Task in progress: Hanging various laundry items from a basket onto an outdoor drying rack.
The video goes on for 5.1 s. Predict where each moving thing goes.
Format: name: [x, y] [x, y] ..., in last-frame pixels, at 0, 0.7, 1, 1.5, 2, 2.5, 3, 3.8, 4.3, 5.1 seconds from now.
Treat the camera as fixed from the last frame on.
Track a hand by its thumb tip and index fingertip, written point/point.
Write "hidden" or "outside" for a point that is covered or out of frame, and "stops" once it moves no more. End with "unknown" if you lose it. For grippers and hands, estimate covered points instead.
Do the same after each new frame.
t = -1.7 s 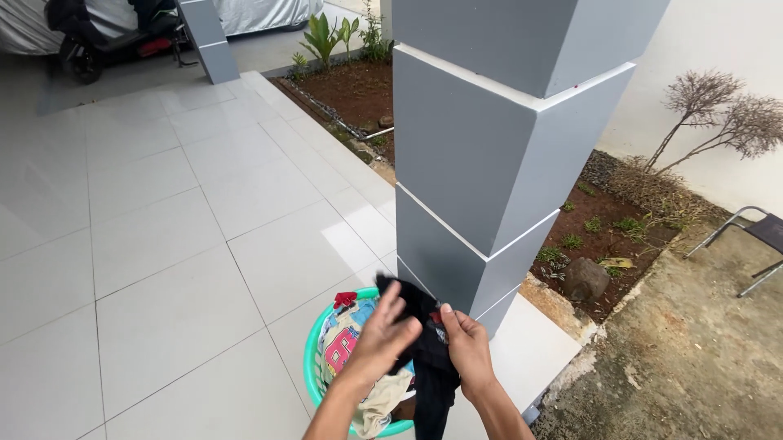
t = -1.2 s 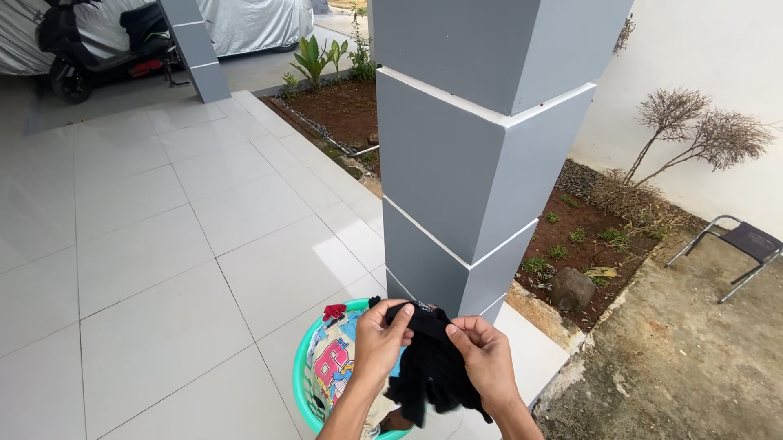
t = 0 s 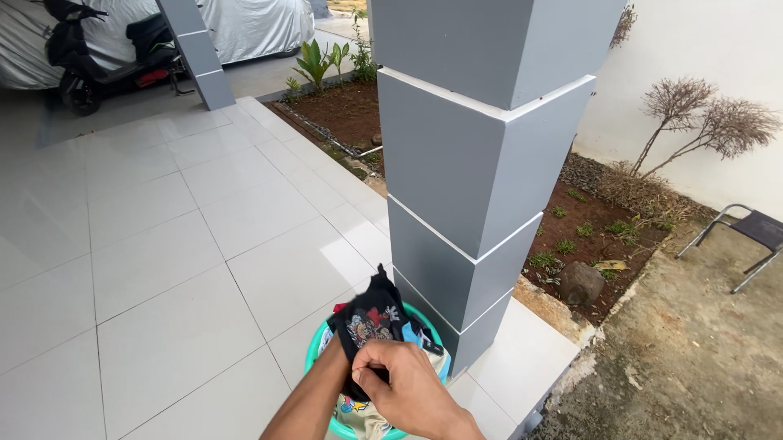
black printed T-shirt: [371, 320] [388, 319] [399, 292] [433, 300] [449, 308] [456, 340] [487, 326] [558, 380] [513, 334] [533, 351]
left hand: [395, 314]/[388, 320] [410, 290]/[402, 289] [411, 285]/[404, 284] [413, 284]/[406, 281] [421, 279]/[413, 267] [430, 264]/[426, 257] [481, 272]/[482, 271] [543, 338]/[562, 338] [468, 287]/[477, 296] [438, 261]/[447, 255]
right hand: [359, 377]/[359, 376] [372, 369]/[379, 364] [354, 427]/[360, 423] [431, 333]/[467, 312] [461, 352]/[512, 319] [510, 340]/[514, 333] [553, 335]/[557, 327] [548, 365]/[537, 358] [573, 335]/[553, 328] [675, 338]/[674, 350]

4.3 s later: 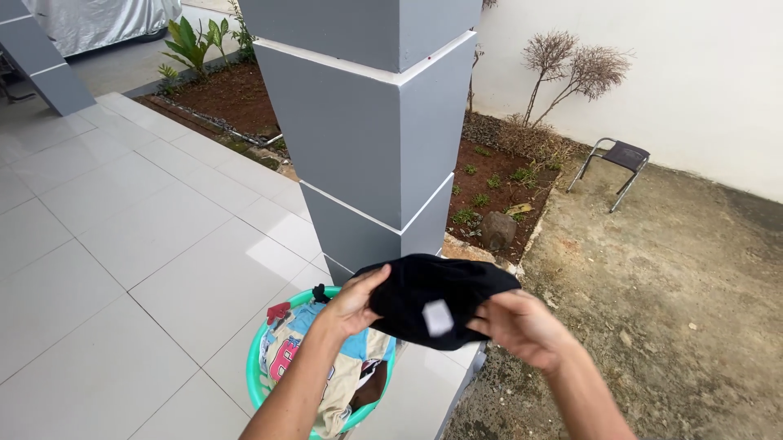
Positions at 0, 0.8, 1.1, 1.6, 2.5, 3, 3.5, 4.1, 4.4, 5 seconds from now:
black printed T-shirt: [434, 299] [454, 310] [468, 294] [473, 321] outside outside hidden hidden hidden hidden
left hand: [385, 265]/[395, 272] [348, 248]/[356, 239] [372, 259]/[367, 234] [362, 241]/[354, 261] [616, 437]/[618, 430] outside outside unknown
right hand: [484, 286]/[466, 284] [562, 264]/[563, 274] [599, 264]/[596, 274] [630, 287]/[639, 281] [647, 408]/outside outside unknown

